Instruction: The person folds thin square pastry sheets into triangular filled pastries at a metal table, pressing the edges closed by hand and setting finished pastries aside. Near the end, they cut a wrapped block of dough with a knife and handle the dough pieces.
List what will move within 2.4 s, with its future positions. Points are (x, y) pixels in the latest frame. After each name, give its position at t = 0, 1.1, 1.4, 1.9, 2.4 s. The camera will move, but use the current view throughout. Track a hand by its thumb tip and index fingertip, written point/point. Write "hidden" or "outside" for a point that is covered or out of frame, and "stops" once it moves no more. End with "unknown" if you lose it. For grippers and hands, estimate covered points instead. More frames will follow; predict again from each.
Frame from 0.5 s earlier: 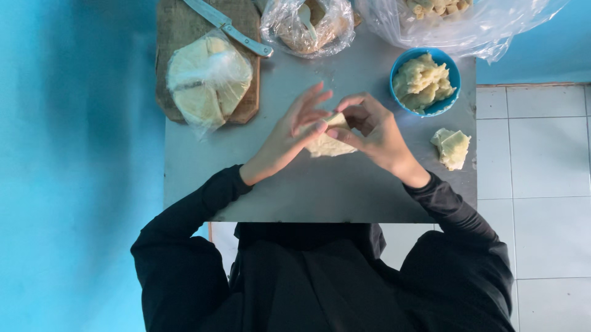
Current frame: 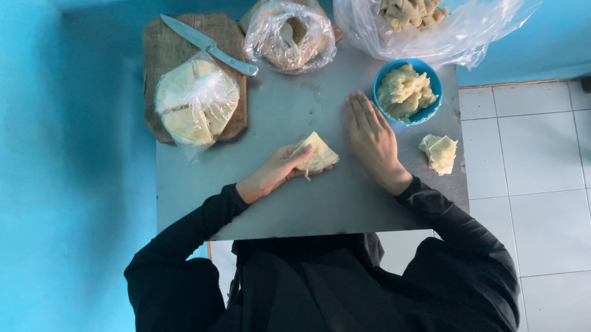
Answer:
stack of triangular pastry sheets: (315, 154) (311, 155) (312, 154) (312, 135) (308, 98)
blue bowl of filling: (408, 91) (430, 83) (439, 80) stops
left hand: (309, 146)/(326, 151) (304, 145)/(323, 148) (304, 145)/(323, 148) (296, 120)/(324, 124) (270, 83)/(327, 94)
right hand: (349, 126)/(347, 100) (381, 110)/(380, 85) (389, 104)/(388, 81) (347, 129)/(344, 111) (313, 135)/(316, 100)

